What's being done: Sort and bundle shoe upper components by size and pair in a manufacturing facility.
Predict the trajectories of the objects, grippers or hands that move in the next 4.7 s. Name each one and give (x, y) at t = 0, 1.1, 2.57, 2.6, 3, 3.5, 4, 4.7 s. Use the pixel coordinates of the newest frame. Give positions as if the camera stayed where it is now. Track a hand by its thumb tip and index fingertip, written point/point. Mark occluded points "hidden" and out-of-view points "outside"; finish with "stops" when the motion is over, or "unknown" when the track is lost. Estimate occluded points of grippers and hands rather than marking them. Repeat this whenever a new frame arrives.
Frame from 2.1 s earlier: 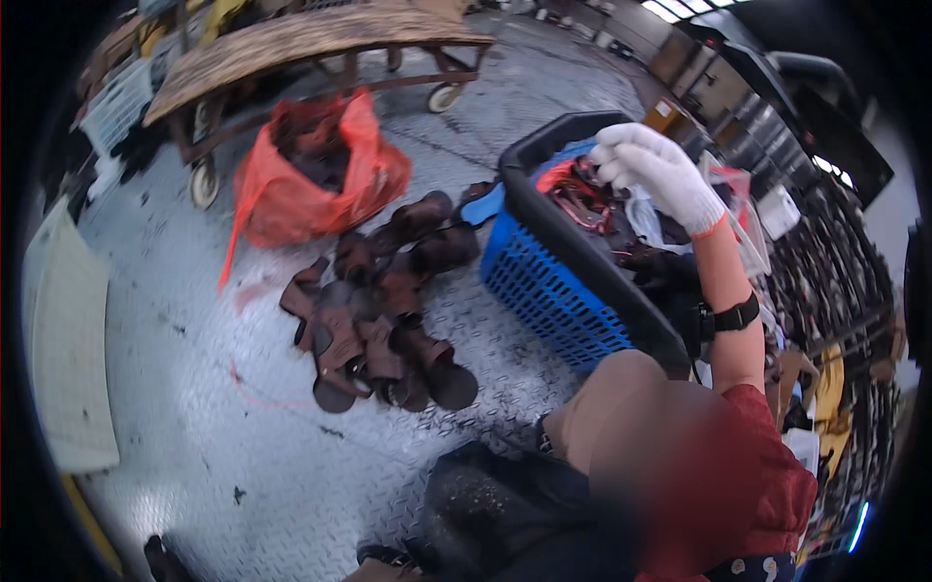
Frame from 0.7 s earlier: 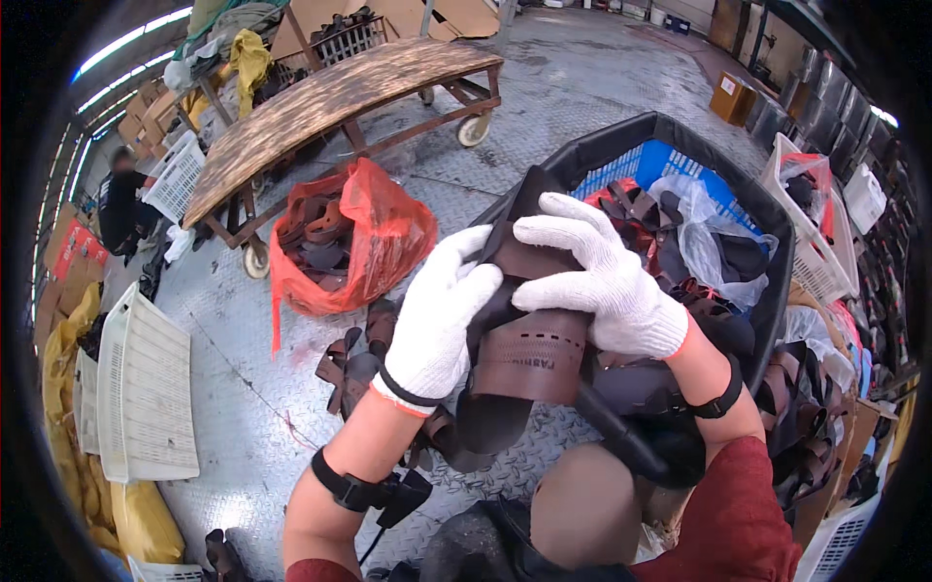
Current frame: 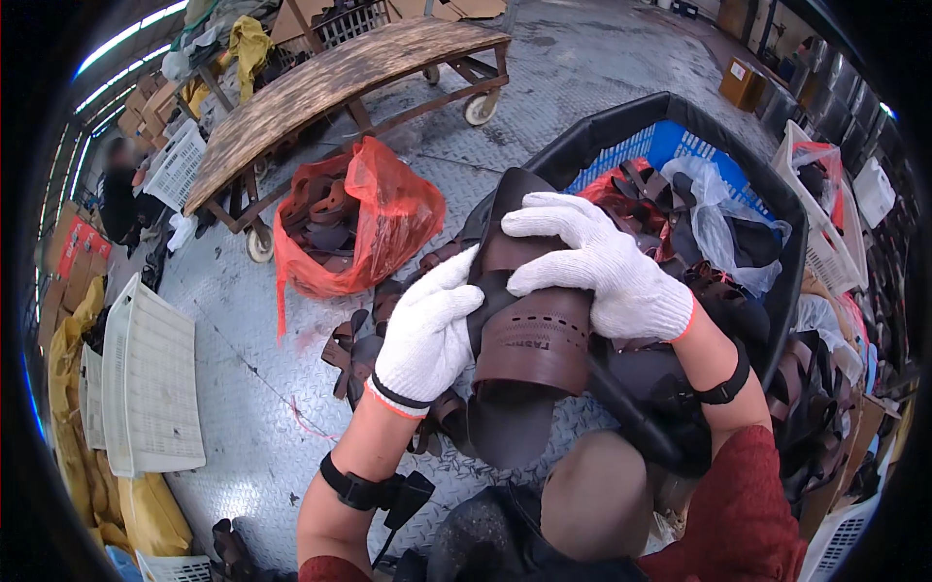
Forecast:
brown perforated sandal upper: (530, 320) (392, 387) (371, 417) (363, 415) (274, 433) (273, 444) (286, 445) (313, 436)
brown sandal upper with heel strap: hidden (705, 201) (298, 482) (286, 486) (208, 485) (205, 457) (230, 458) (250, 458)
left hand: (476, 292)/(501, 244) (420, 373)/(408, 336) (300, 342)/(329, 327) (293, 347)/(319, 325) (207, 413)/(220, 379) (223, 429)/(241, 400) (258, 433)/(261, 423) (239, 440)/(250, 426)
right hand: (574, 303)/(521, 285) (689, 183)/(685, 178) (494, 349)/(505, 342) (478, 364)/(484, 357) (287, 355)/(284, 346) (280, 362)/(283, 365) (299, 399)/(296, 397) (327, 413)/(321, 402)

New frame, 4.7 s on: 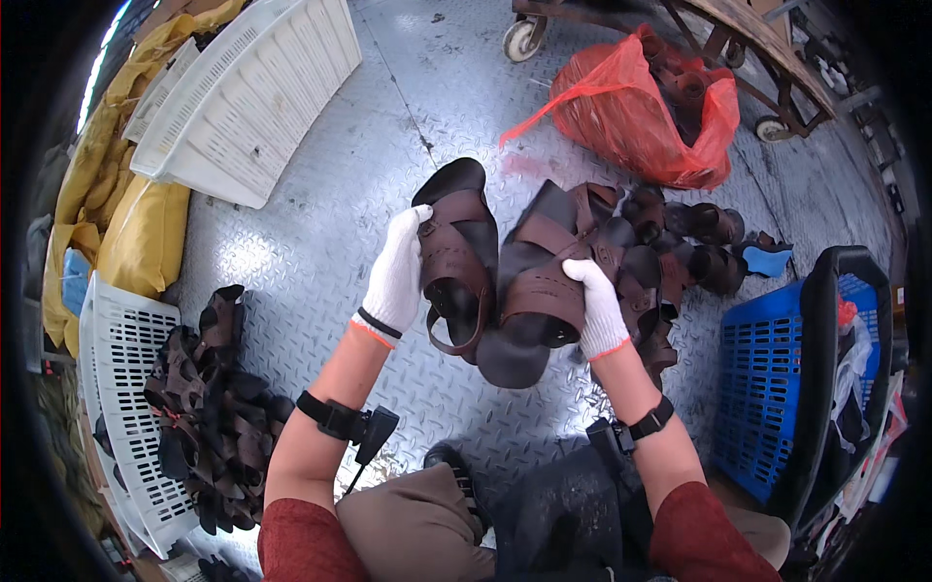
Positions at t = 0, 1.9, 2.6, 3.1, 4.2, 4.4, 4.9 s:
brown perforated sandal upper: (539, 284) hidden (356, 206) stops
brown sandal upper with heel strap: (456, 259) (312, 182) (306, 198) stops
brown cross-strap sandal upper: hidden hidden (879, 439) (827, 380) (549, 174) (416, 239) (441, 292)
left hand: (406, 213)/(430, 206) (413, 235)/(431, 208) (883, 327)/(879, 305) (833, 359)/(838, 345) (545, 163)/(554, 135) (394, 198)/(413, 188) (419, 267)/(437, 256)

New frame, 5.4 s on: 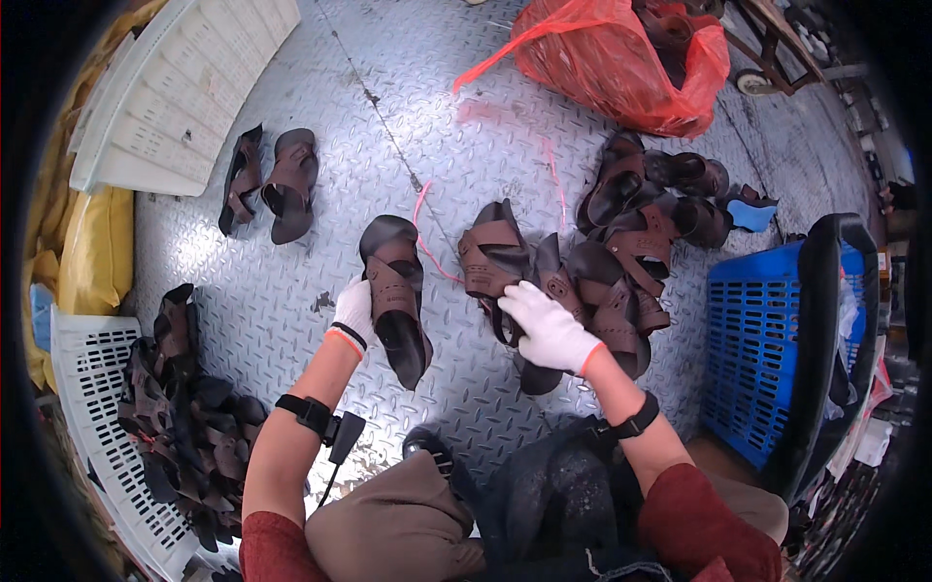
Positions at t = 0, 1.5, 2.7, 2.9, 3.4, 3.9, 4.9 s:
brown cross-strap sandal upper: (395, 295) (413, 326) (423, 303) (404, 318) (343, 331) (342, 321) hidden
small bunch of brown sandal uppers: (507, 276) (470, 275) (493, 247) stops
brown sandal upper with black insole: (615, 179) (615, 179) (545, 209) (495, 242) (481, 250) (477, 259) (259, 174)
left hand: (374, 279)/(383, 267) (384, 283)/(410, 276) (394, 269)/(441, 257) (384, 276)/(417, 254) (359, 319)/(376, 244) (349, 295)/(361, 243) (215, 169)/(212, 148)
right hand: (524, 322)/(508, 296) (479, 312)/(482, 294) (600, 247)/(594, 195) (550, 301)/(550, 231) (560, 326)/(552, 242) (516, 330)/(529, 246) (514, 332)/(518, 278)

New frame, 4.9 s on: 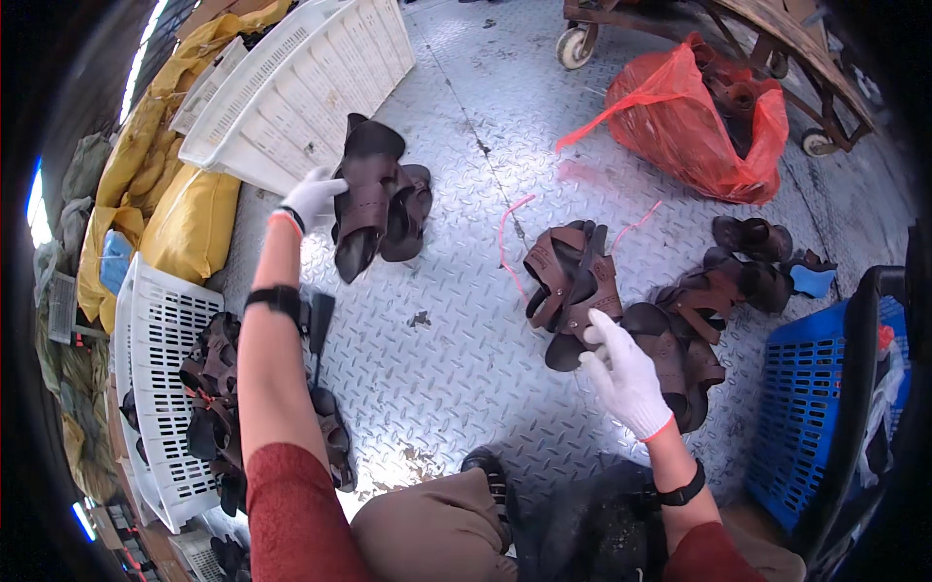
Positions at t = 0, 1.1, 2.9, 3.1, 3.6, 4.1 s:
right hand: (582, 363)/(591, 316) (802, 276)/(792, 244) (748, 364)/(746, 359) (768, 301)/(765, 318) unknown

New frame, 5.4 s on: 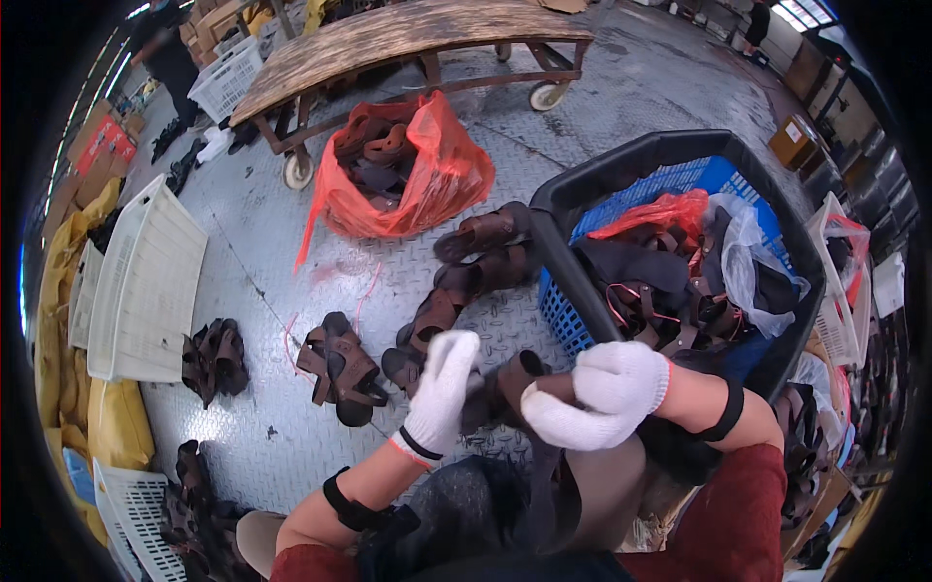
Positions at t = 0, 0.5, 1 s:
brown embossed sandal upper: (521, 396) (520, 323) (486, 292)
left hand: (474, 342)/(477, 348) (478, 323)/(486, 295) (448, 313)/(458, 273)
right hand: (555, 405)/(526, 405) (526, 449)/(496, 454) (544, 390)/(508, 390)

